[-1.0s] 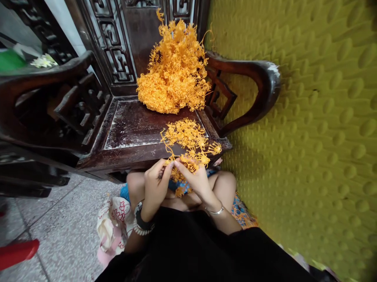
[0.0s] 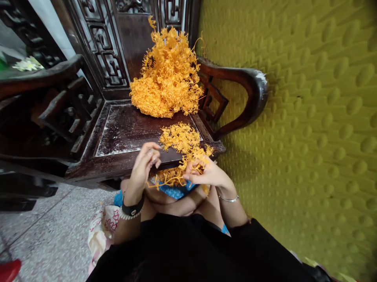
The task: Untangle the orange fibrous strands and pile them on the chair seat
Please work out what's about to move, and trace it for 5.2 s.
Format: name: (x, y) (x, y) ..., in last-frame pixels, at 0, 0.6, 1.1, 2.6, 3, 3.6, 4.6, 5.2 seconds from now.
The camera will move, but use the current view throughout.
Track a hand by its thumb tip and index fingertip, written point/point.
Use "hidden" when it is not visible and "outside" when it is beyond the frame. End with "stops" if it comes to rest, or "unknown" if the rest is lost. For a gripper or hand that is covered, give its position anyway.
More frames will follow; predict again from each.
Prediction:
orange branching strand: (187, 168) (182, 168) (207, 169) (214, 162) (205, 161) (217, 157) (263, 187) (224, 178)
small pile of orange florets: (180, 137) (180, 137) (180, 137) (180, 137) (180, 137) (180, 137) (177, 133) (172, 132)
left hand: (154, 150)/(158, 150) (169, 159)/(174, 166) (123, 143)/(134, 143) unknown
right hand: (182, 177)/(190, 180) (180, 174)/(193, 180) (206, 181)/(217, 187) (211, 169)/(218, 177) (200, 169)/(208, 178) (211, 163)/(218, 174) (272, 212)/(256, 207) (234, 189)/(235, 197)

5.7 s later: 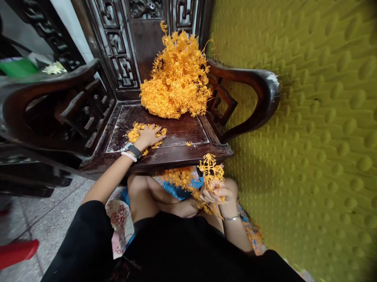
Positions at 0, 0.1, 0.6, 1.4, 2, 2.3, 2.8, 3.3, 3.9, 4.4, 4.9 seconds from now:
orange branching strand: (211, 179) (209, 179) (209, 177) (192, 163) (203, 176) (198, 168) (187, 171) (207, 176) (191, 163) (181, 173) (177, 177)
small pile of orange florets: (145, 136) (137, 136) (132, 139) stops
left hand: (165, 136)/(161, 127) (157, 136)/(153, 128) (200, 148)/(202, 136) (179, 144)/(186, 149) (168, 129)/(168, 137) (171, 143)/(168, 137) (186, 150)/(188, 152) (155, 134)/(155, 137) (184, 161)/(188, 156) (182, 161)/(181, 162) (174, 165)/(175, 170)
right hand: (215, 192)/(221, 201) (213, 193)/(219, 201) (211, 190)/(217, 199) (186, 169)/(192, 176) (195, 181)/(203, 191) (192, 177)/(199, 186) (189, 184)/(197, 189) (203, 180)/(211, 190) (182, 170)/(184, 175) (184, 153)/(180, 148) (207, 116)/(204, 125)

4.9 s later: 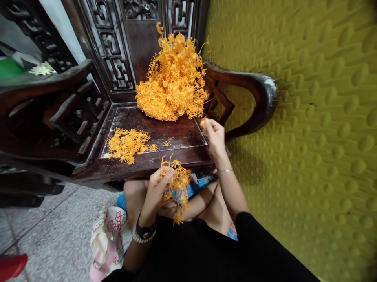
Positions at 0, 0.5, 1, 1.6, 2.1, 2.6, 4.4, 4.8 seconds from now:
orange branching strand: (176, 183) (173, 180) (172, 179) (169, 177) (171, 175) (172, 181) (169, 176) (161, 173)
small orange floret: (203, 123) (175, 145) stops
left hand: (173, 170)/(174, 175) (167, 164)/(167, 166) (171, 165)/(174, 170) (161, 159)/(163, 156) (166, 162)/(162, 151) (171, 170)/(172, 174) (149, 158)/(151, 162) unknown
right hand: (205, 120)/(202, 129) (184, 139)/(178, 136) (172, 148)/(174, 157) (175, 143)/(174, 140) (171, 163)/(168, 158) (223, 125)/(214, 126) (179, 141)/(183, 144) (166, 165)/(165, 163)

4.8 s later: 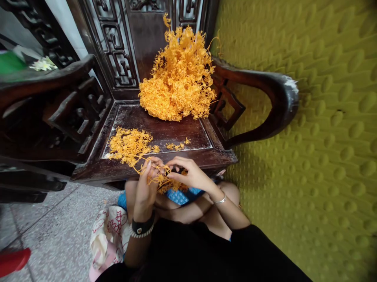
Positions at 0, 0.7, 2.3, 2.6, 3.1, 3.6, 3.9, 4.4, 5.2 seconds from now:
orange branching strand: (164, 179) (163, 186) (167, 187) (170, 183) (186, 179) (210, 173) (220, 171) (211, 167) (214, 163)
right hand: (169, 171)/(167, 168) (187, 139)/(185, 141) (185, 142)/(182, 137) (186, 162)/(172, 158) (199, 164)/(202, 174) (211, 167)/(212, 172) (211, 173)/(219, 187) (211, 162)/(215, 182) (216, 154)/(218, 173)

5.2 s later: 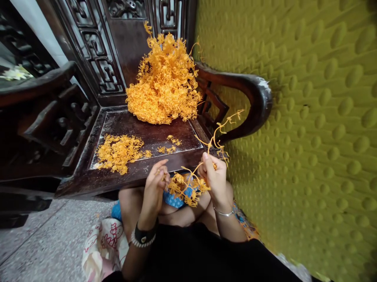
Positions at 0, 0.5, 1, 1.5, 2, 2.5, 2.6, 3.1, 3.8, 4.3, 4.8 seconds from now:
orange branching strand: (203, 161) (214, 172) (253, 174) (217, 166) (223, 169) (281, 185) (241, 161) (227, 159) (275, 161) (225, 155) (233, 162)
left hand: (164, 169)/(166, 162) (165, 172)/(162, 187) (115, 177)/(123, 187) (159, 170)/(167, 169) (175, 187)/(172, 200) (119, 181)/(127, 188) (154, 176)/(159, 173) (188, 193)/(184, 206) (169, 193)/(177, 201) (186, 178)/(189, 172) (188, 196)/(186, 216)
right hand: (204, 152)/(208, 171) (217, 163)/(218, 183) (266, 169)/(247, 188) (224, 153)/(223, 174) (235, 154)/(230, 176) (311, 172)/(275, 189) (252, 155)/(239, 175) (237, 148)/(226, 167) (314, 150)/(279, 169) (222, 152)/(218, 165) (235, 144)/(227, 166)

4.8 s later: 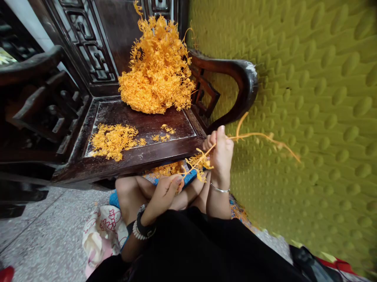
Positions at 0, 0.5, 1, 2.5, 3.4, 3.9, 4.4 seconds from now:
orange branching strand: (221, 141) (214, 143) (206, 155) (209, 155) (206, 147) (222, 149) (207, 155)
handful of orange florets: hidden (171, 176) (178, 175) (177, 166) (176, 169) (184, 177) (179, 162)
left hand: (180, 174)/(179, 192) (169, 165)/(172, 168) (168, 169)/(186, 170) (190, 167)/(181, 163) (180, 175)/(179, 185) (189, 174)/(192, 177) (188, 159)/(183, 166)
right hand: (223, 124)/(217, 147) (215, 129)/(216, 146) (193, 138)/(203, 153) (204, 140)/(201, 161) (199, 129)/(203, 149) (220, 132)/(214, 153) (185, 142)/(197, 160)

